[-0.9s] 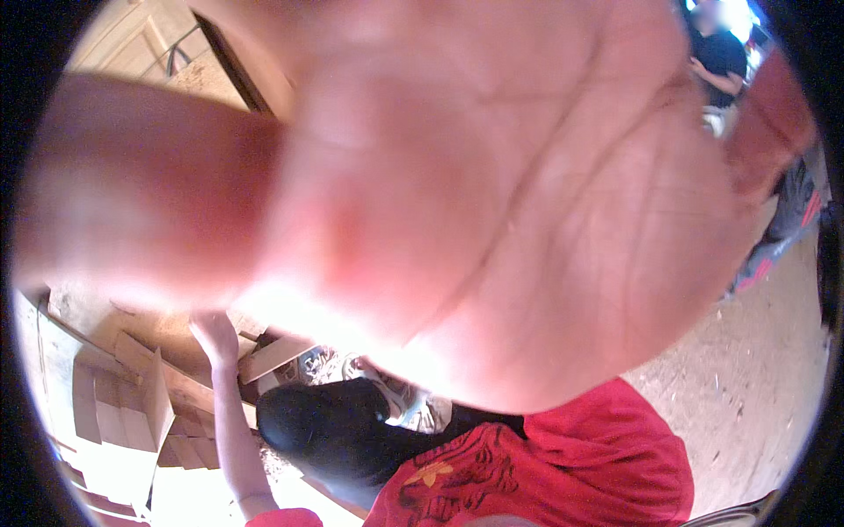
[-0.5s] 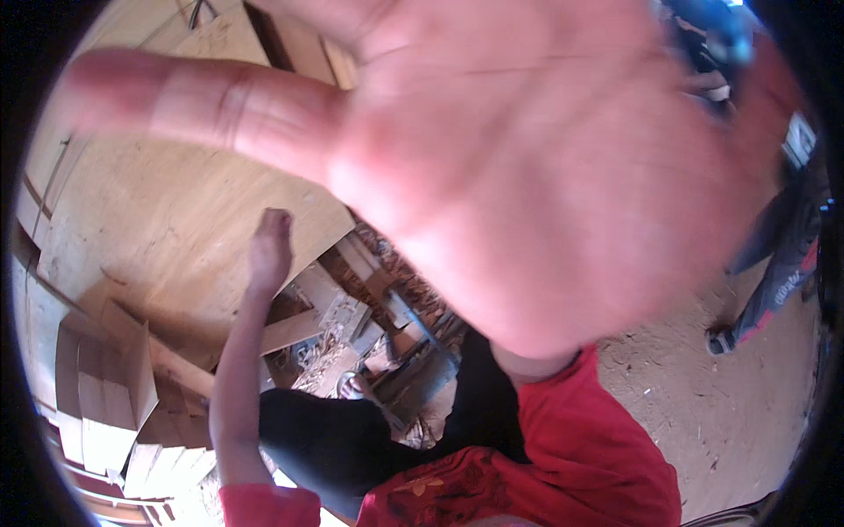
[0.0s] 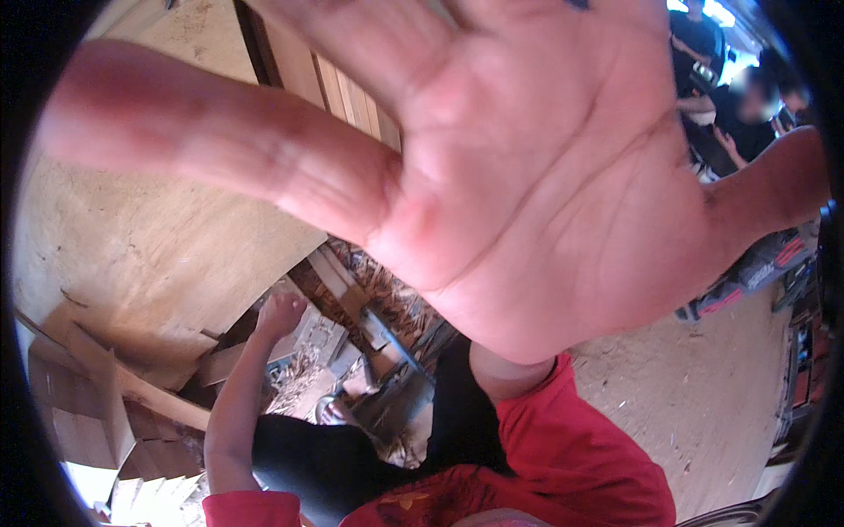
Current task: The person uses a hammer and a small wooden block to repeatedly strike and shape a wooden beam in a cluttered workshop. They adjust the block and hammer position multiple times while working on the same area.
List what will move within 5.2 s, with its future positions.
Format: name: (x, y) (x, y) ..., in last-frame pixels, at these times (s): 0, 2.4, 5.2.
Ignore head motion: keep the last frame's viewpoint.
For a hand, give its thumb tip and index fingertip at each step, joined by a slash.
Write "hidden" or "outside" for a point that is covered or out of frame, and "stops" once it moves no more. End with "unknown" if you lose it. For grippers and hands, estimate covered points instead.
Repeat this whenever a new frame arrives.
left hand: (303, 301)/(297, 302) (351, 347)/(321, 327) (317, 354)/(305, 344)
right hand: (528, 38)/(366, 0) (500, 23)/outside unknown

